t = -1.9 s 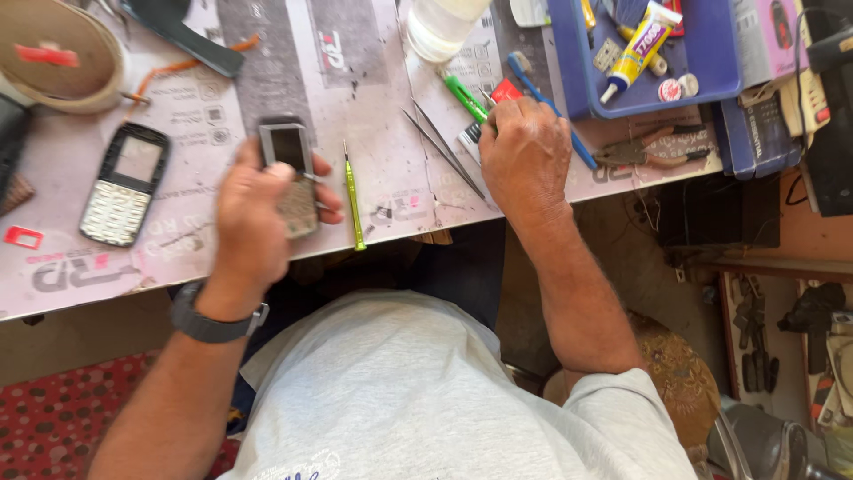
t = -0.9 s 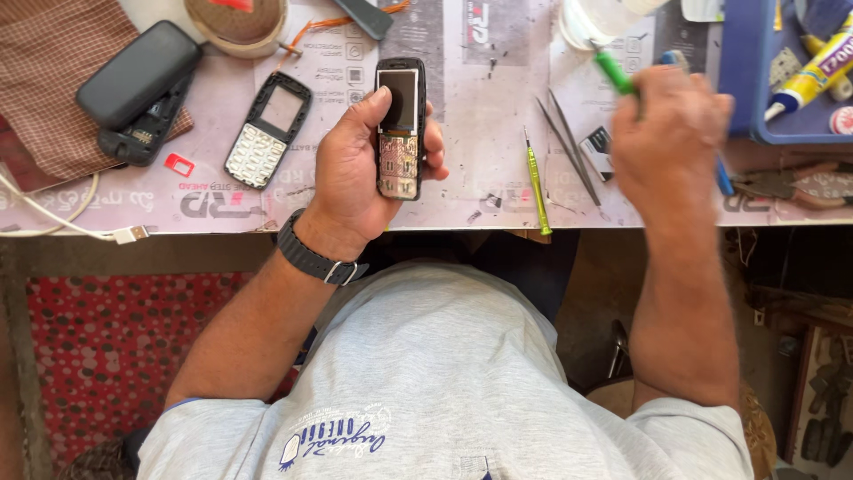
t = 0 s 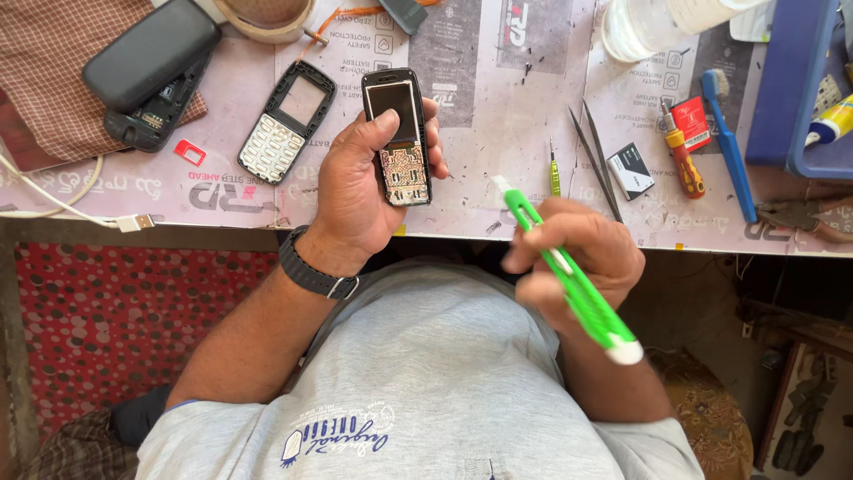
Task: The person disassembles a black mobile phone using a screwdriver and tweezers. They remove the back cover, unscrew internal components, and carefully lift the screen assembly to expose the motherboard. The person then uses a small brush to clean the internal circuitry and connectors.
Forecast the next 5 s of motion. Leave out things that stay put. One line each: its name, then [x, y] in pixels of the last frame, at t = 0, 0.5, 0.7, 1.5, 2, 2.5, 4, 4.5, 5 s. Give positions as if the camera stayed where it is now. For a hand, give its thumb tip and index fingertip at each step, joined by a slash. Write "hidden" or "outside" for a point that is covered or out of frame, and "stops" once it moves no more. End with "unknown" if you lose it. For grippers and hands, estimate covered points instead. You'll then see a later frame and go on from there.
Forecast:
green utility cutter: [566, 271] [494, 240] [495, 239] [509, 223] [493, 254] [496, 256] [471, 256] [473, 253] [460, 257]
left hand: [386, 113]/[426, 105] [384, 114]/[418, 103] [385, 115]/[416, 102] [344, 97]/[429, 113] [345, 101]/[425, 98] [345, 101]/[424, 98] [360, 114]/[427, 96] [362, 117]/[425, 94] [367, 120]/[422, 95]
right hand: [521, 260]/[530, 226] [469, 223]/[466, 192] [470, 223]/[464, 191] [487, 212]/[483, 190] [469, 232]/[465, 209] [467, 237]/[464, 212] [447, 233]/[443, 212] [445, 232]/[445, 210] [430, 228]/[432, 212]

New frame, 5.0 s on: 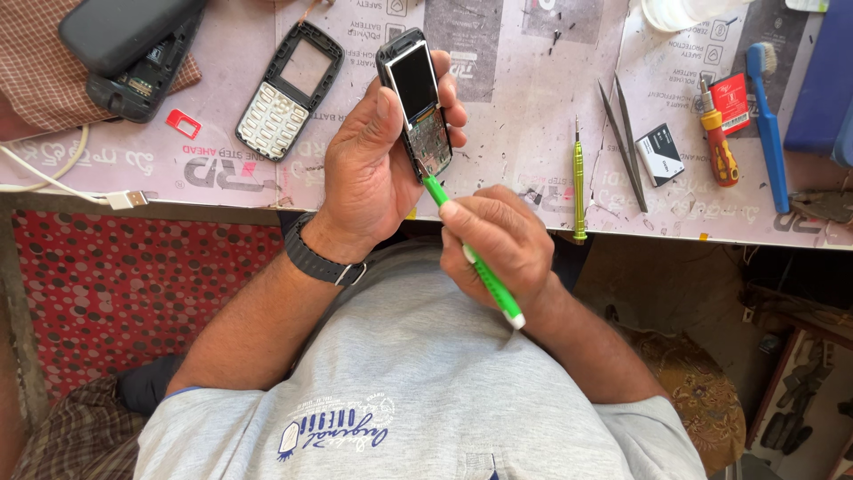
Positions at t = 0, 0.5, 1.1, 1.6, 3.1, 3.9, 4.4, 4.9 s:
black phone body with exposed circuit board: [414, 105] [413, 99] [410, 99] [406, 95] [282, 70] [255, 74] [263, 62] [275, 66]
green utility cutter: [471, 247] [460, 250] [468, 243] [494, 248] [622, 137] stops
left hand: [379, 98]/[438, 71] [387, 98]/[430, 62] [392, 103]/[420, 62] [367, 85]/[422, 53] [265, 39]/[301, 28] [256, 23]/[270, 15] [258, 18]/[280, 3] [264, 37]/[294, 12]
right hand: [442, 217]/[446, 201] [440, 236]/[433, 217] [448, 231]/[443, 214] [464, 221]/[466, 205] outside outside outside outside

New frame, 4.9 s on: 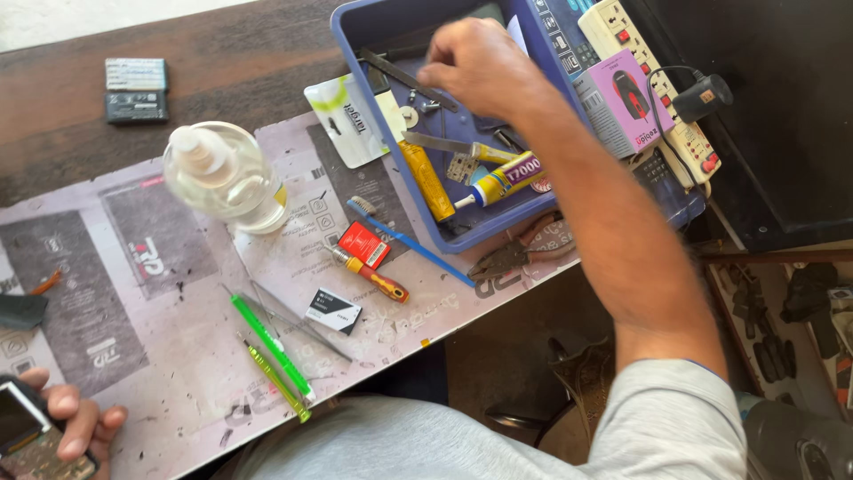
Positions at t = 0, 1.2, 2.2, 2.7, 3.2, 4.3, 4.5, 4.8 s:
black phone body with exposed circuit board: [33, 433] [74, 467] [73, 477] [73, 474] [91, 462] [114, 447] stops
dark flat hacksaw blade: [408, 80] outside outside outside outside [205, 475] [188, 476] [192, 468]
left hand: [5, 426]/[38, 380] [31, 478]/[54, 413] outside/[57, 432] outside/[54, 438] outside/[91, 410] [40, 463]/[128, 403] stops
right hand: [424, 77]/[436, 74] [197, 463]/[178, 462] outside outside [201, 456]/[191, 451] [199, 442]/[186, 445] [178, 446]/[162, 450] [177, 442]/[168, 445]

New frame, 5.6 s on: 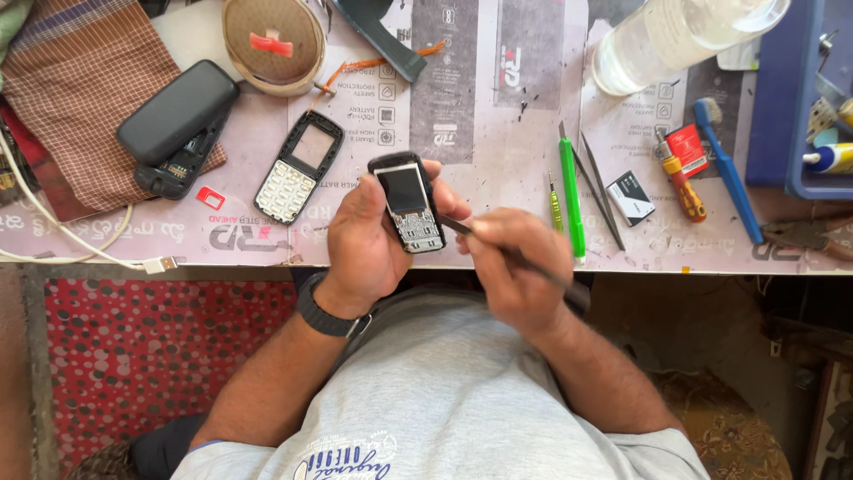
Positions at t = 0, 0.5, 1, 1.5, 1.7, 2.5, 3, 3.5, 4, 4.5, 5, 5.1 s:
black phone body with exposed circuit board: [407, 203] [419, 212] [428, 210] [429, 215] [426, 211] [423, 222] [418, 219] stops
dark flat hacksaw blade: [513, 257] [512, 233] [540, 247] [548, 252] [532, 289] [528, 190] [538, 199] [519, 215] [479, 226] [465, 228] [525, 195] [528, 193]
left hand: [358, 179]/[430, 172] [380, 199]/[446, 171] [404, 201]/[449, 165] [409, 200]/[451, 169] [404, 199]/[448, 163] [415, 209]/[452, 179] [395, 182]/[451, 170] [392, 189]/[434, 158] [408, 192]/[431, 155] [409, 199]/[431, 160] [390, 183]/[439, 164] [387, 179]/[439, 163]
right hand: [474, 235]/[478, 229] [474, 208]/[485, 200] [467, 243]/[481, 232] [474, 265]/[486, 249] [462, 298]/[470, 280] [470, 182]/[484, 168] [484, 189]/[498, 179] [467, 188]/[483, 186] [445, 188]/[457, 191] [440, 190]/[446, 196] [476, 181]/[487, 178] [476, 181]/[489, 176]

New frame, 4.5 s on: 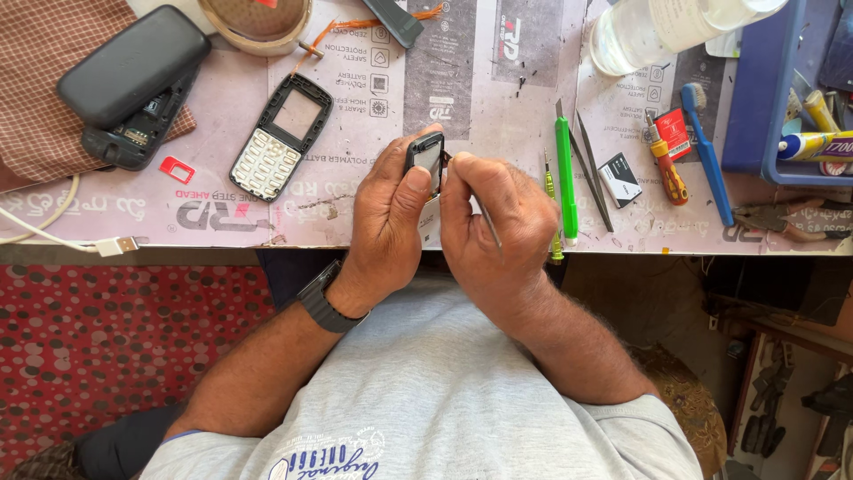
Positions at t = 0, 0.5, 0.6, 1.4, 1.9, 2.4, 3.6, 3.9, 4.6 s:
black phone body with exposed circuit board: [426, 184] [420, 188] [419, 188] [424, 192] [422, 186] [410, 185] [406, 186] [404, 179] [399, 175]
dark flat hacksaw blade: [477, 203] [536, 171] [537, 169] [462, 276] [468, 249] [586, 222] [466, 279] stops
left hand: [420, 171]/[438, 131] [397, 153]/[445, 136] [393, 149]/[445, 136] [397, 150]/[452, 126] [389, 148]/[452, 133] [397, 145]/[443, 138] [357, 162]/[426, 143] [351, 161]/[420, 145] [342, 158]/[408, 139]
right hand: [451, 163]/[460, 168] [485, 155]/[498, 152] [484, 155]/[498, 151] [417, 260]/[434, 217] [440, 196]/[460, 170] [570, 203]/[514, 213] [423, 240]/[431, 230] [418, 242]/[427, 231] [423, 229]/[431, 223]

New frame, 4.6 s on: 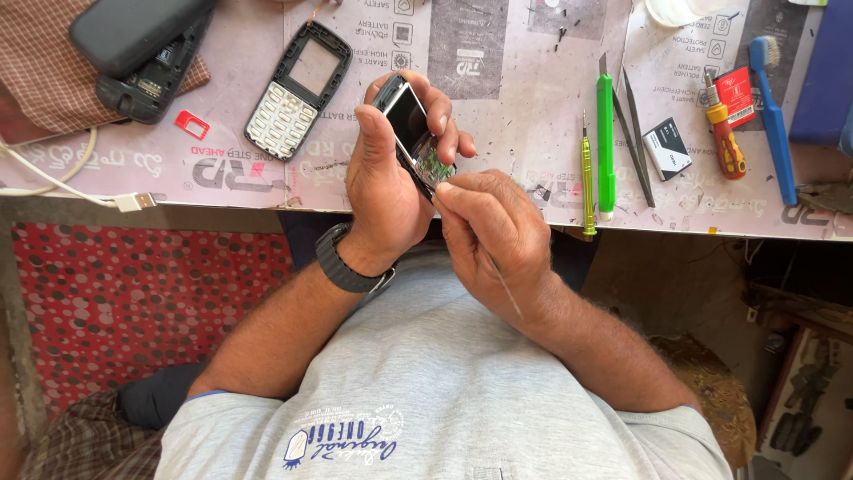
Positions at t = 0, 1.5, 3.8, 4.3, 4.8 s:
dark flat hacksaw blade: [481, 253] [543, 147] [601, 101] stops
left hand: [352, 116]/[425, 99] [404, 101]/[427, 79] unknown
right hand: [438, 197]/[446, 189] [519, 188]/[522, 153] outside outside outside

